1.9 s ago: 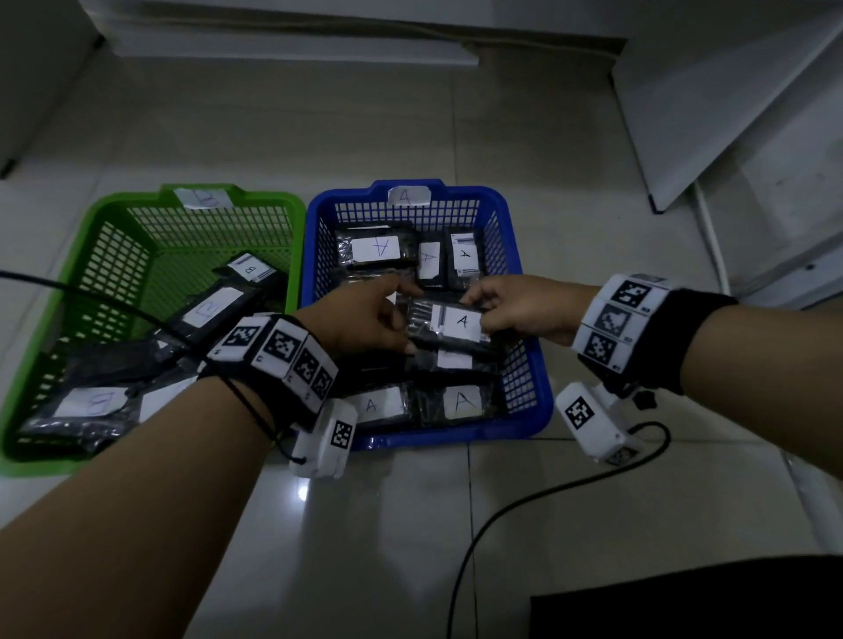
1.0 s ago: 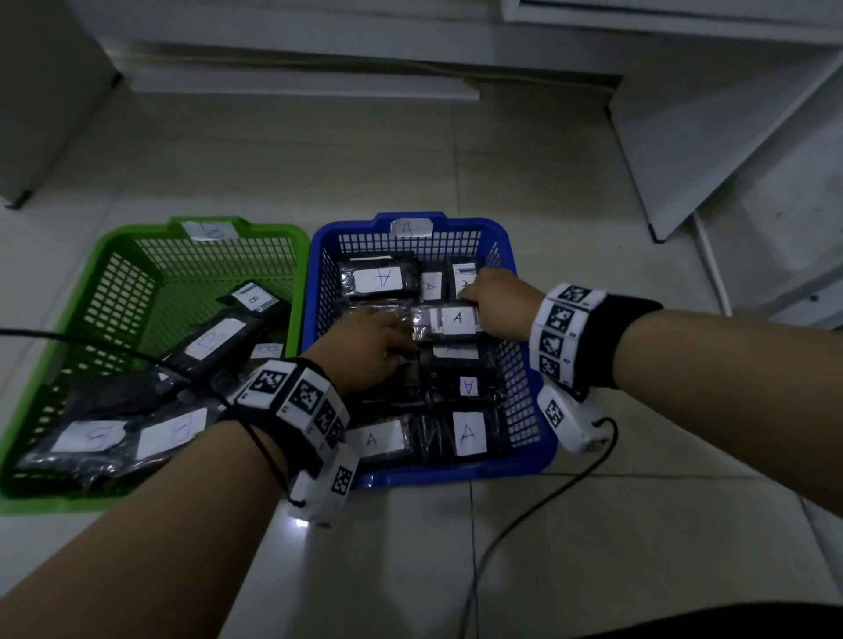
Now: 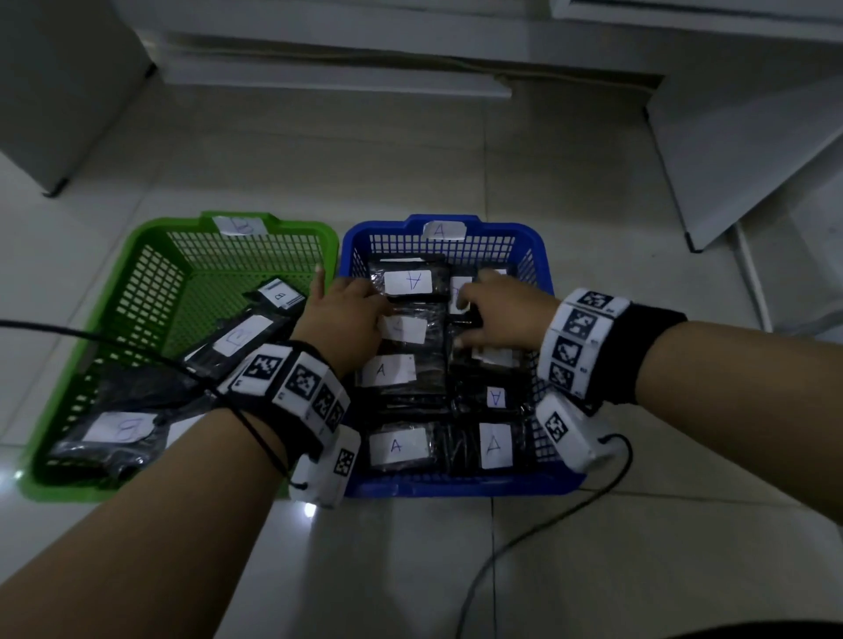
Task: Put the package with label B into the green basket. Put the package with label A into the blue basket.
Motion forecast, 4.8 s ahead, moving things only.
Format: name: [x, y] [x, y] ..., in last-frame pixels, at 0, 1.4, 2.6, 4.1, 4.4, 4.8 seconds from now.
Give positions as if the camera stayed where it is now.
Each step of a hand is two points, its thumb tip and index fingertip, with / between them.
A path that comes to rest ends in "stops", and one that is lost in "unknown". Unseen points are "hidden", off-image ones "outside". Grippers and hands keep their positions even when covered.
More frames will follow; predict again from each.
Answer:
small black package with label B: [278, 295] [278, 295] [212, 290] [203, 268] [204, 268] [193, 268]
black package with label B: [240, 337] [240, 337] [240, 337] [168, 304] [176, 284] [189, 256]
left hand: [378, 324]/[391, 308] [190, 302]/[211, 299] [169, 291]/[168, 290] [185, 308]/[220, 278] stops
right hand: [456, 351]/[462, 310] [283, 302]/[283, 288] [243, 273]/[233, 266] [243, 323]/[255, 313] [258, 291]/[270, 293] [281, 268]/[281, 269]

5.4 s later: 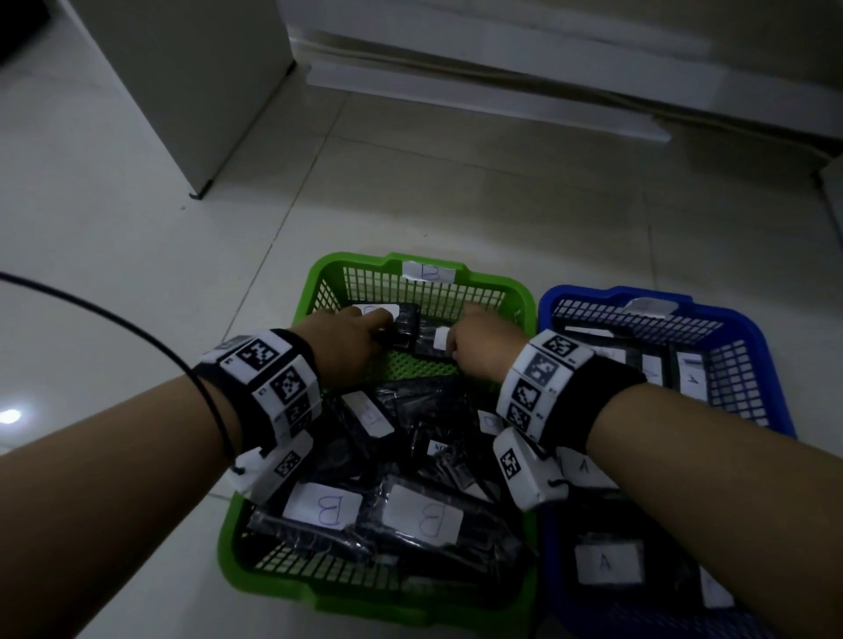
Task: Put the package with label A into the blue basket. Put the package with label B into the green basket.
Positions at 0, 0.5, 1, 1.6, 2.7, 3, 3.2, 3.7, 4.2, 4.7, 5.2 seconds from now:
black package with label B: [366, 414] [369, 413] [370, 383] [384, 316] [387, 316] [380, 315] [371, 324] stops
black package with label B: [421, 395] [421, 395] [421, 395] [421, 395] [418, 402] [407, 395] [365, 354] [361, 371] [373, 375] [373, 371] hidden
shiny dark package with label B: [424, 516] [424, 516] [424, 516] [424, 516] [424, 516] [424, 516] [424, 516] [424, 516] [413, 490] [448, 346] [452, 384]
left hand: [375, 363]/[389, 340] [348, 421]/[379, 395] [351, 404]/[383, 356] [362, 327]/[368, 285] [355, 348]/[364, 331] [351, 349]/[374, 332] [338, 342]/[354, 325] [326, 386]/[358, 381] [349, 406]/[377, 389] [338, 406]/[369, 390] [389, 416]/[428, 407]
right hand: [464, 355]/[456, 346] [441, 400]/[442, 384] [438, 368]/[448, 353] [465, 346]/[457, 339] [435, 398]/[445, 402] [421, 395]/[426, 398] [389, 352]/[386, 347] [400, 385]/[384, 379] [398, 512]/[387, 447] [466, 335]/[460, 310] [477, 356]/[479, 360]

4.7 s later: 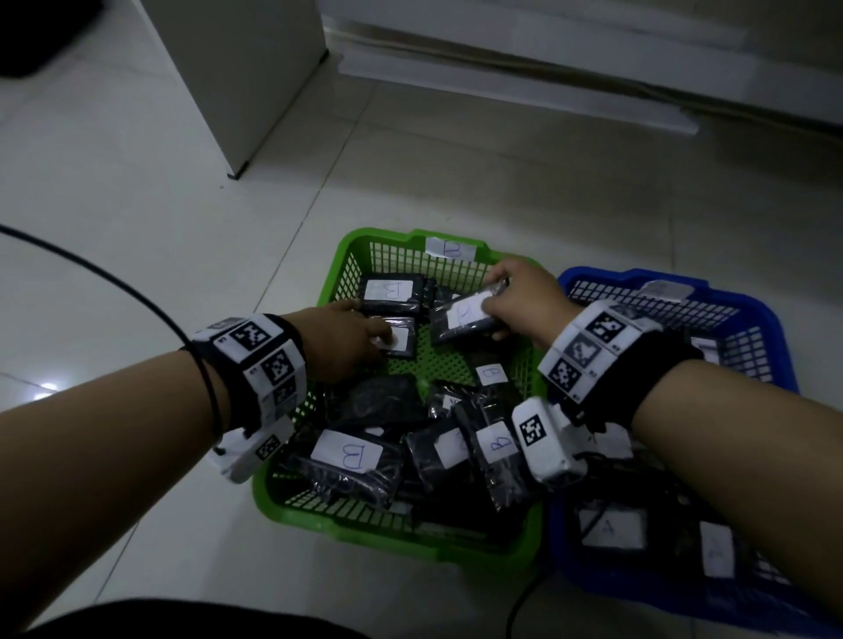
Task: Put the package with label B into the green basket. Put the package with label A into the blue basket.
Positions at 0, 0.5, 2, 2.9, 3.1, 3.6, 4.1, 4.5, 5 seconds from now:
shiny dark package with label B: [468, 314] [469, 349] [470, 346] [461, 336] stops
black package with label B: [375, 399] [375, 399] [375, 399] [391, 355] [401, 331] [403, 298] [418, 289] stops
small black package with red B label: hidden hidden hidden hidden [450, 399] [454, 382] [476, 293] stops
left hand: [362, 371]/[390, 359] [409, 382]/[445, 376] [387, 361]/[398, 355] [375, 371]/[399, 342] [375, 339]/[391, 318] [385, 336]/[378, 291] [386, 310]/[397, 279] [398, 309]/[409, 294] [397, 331]/[414, 320]
right hand: [484, 310]/[480, 286] [494, 330]/[496, 335] [479, 346]/[460, 326] [457, 373]/[448, 372] [442, 398]/[456, 386] [456, 379]/[457, 365] [486, 285]/[468, 261] [492, 312]/[485, 283] [474, 335]/[472, 329]

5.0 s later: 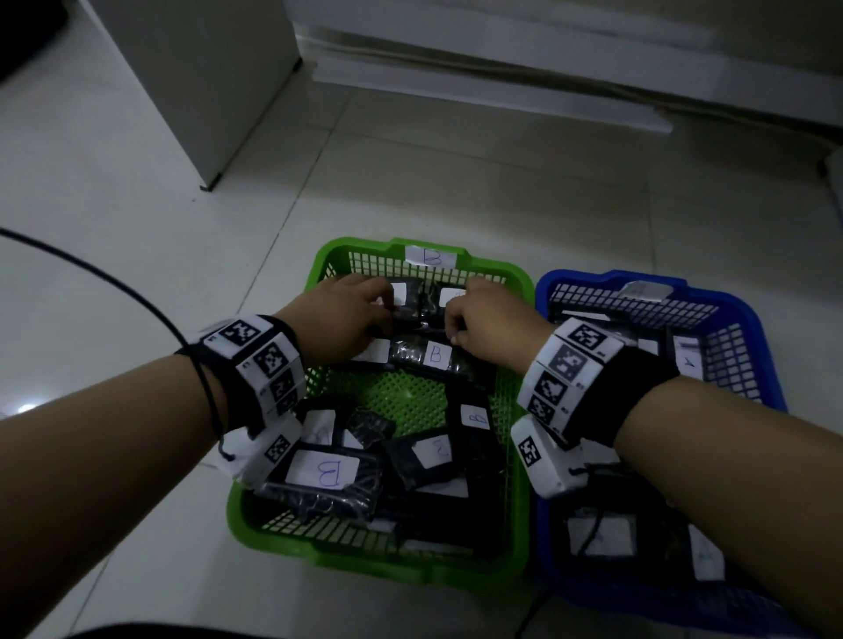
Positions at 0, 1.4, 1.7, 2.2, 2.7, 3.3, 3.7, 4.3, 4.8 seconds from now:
black package with label B: [373, 352] [367, 342] [377, 350] [384, 339] [370, 340] stops
black package with label B: [400, 296] [383, 296] stops
small black package with red B label: [448, 299] [469, 305] stops
black package with label B: [427, 455] [427, 455] [427, 455] [427, 455] [432, 453] [425, 358] [430, 369] [431, 394] hidden
left hand: [376, 342]/[394, 329] [351, 339]/[362, 312] [359, 362]/[377, 339] [358, 367]/[384, 359] [345, 440]/[363, 401] [355, 375]/[360, 355] [350, 395]/[358, 364] [345, 399]/[363, 377] [318, 378]/[346, 384]
right hand: [455, 342]/[453, 337] [390, 368]/[382, 350] [420, 355]/[406, 351] [444, 374]/[429, 375] [430, 460]/[418, 431] [422, 338]/[422, 327] [428, 353]/[428, 342] [452, 383]/[442, 367] [370, 432]/[383, 398]

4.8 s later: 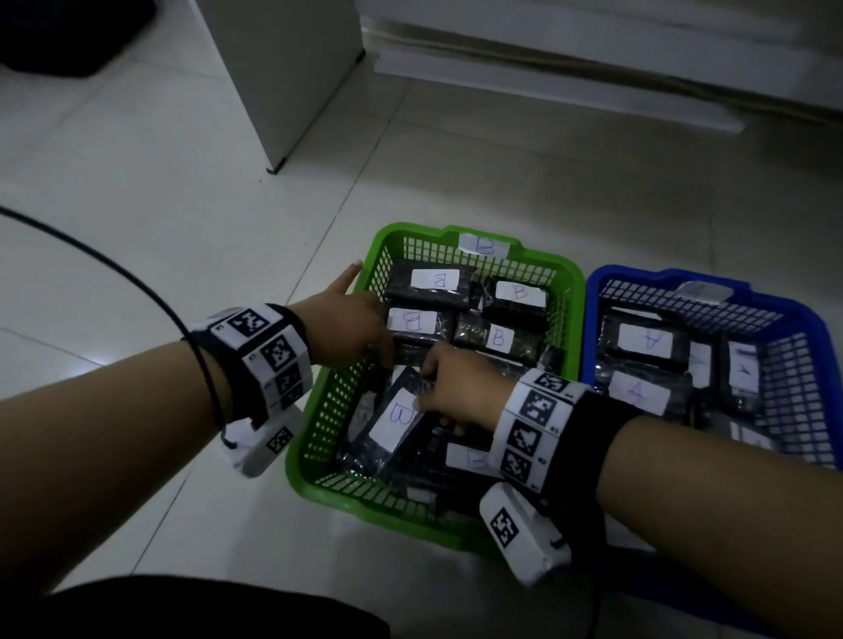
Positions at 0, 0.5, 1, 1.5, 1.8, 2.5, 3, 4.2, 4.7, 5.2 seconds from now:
shiny black package with label B: [395, 419] [387, 370] [369, 376] [373, 371] [374, 372] [358, 367] [361, 367] [370, 377] [371, 383] hidden
narrow black package with label B: [361, 416] [361, 416] [361, 416] [361, 416] [361, 416] [361, 416] [369, 426] [407, 393] [418, 411] [418, 411]
left hand: [372, 352]/[396, 360] [353, 368]/[354, 374] [369, 382]/[391, 341] [365, 382]/[378, 350] [366, 386]/[376, 353] [357, 377]/[396, 333] [359, 363]/[398, 340] [362, 387]/[397, 337] [378, 390]/[412, 351] [401, 394]/[429, 380]
right hand: [417, 407]/[429, 377] [412, 366]/[419, 351] [407, 382]/[402, 384] [415, 379]/[398, 365] [403, 415]/[376, 403] [381, 434]/[360, 420] [392, 412]/[386, 411] [434, 358]/[433, 349] [475, 344]/[445, 346] [486, 373]/[485, 361]

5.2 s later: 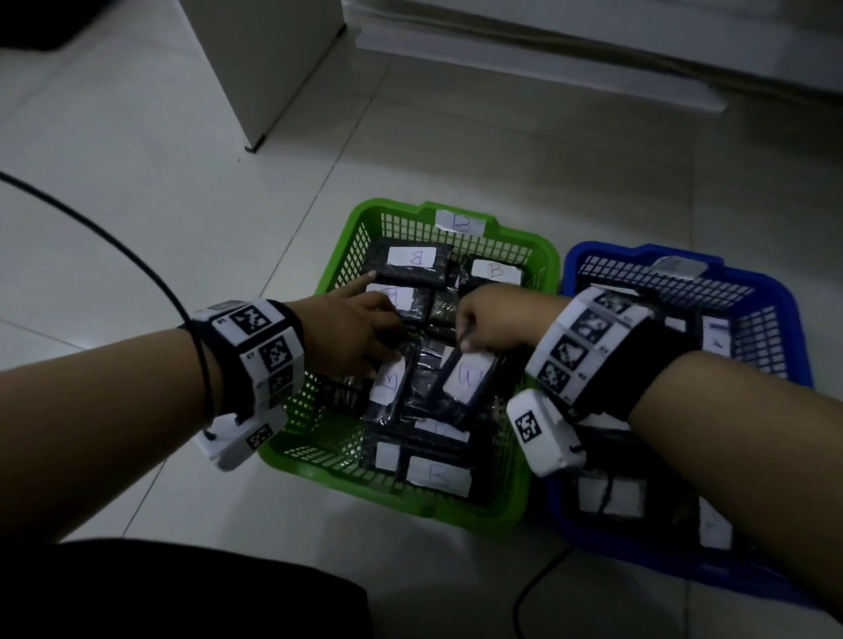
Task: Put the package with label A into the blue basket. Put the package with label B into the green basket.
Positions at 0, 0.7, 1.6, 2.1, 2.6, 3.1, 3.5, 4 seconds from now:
black package with label B: [466, 377] [465, 356] [466, 348] stops
black package with label B: [386, 456] [386, 456] [386, 456] [390, 458] [387, 417] [396, 342] [355, 381] [345, 428]
left hand: [381, 369]/[409, 357] [396, 366]/[441, 353] [406, 372]/[442, 347] [384, 447]/[396, 422] [378, 396]/[393, 388] [375, 312]/[386, 308] [340, 341]/[357, 341] [329, 392]/[335, 377]
right hand: [465, 348]/[464, 337] [513, 383]/[512, 348] [461, 336]/[482, 338] [437, 403]/[448, 392] [440, 425]/[435, 403] [457, 407]/[446, 388] [444, 360]/[443, 368] [431, 408]/[407, 393]

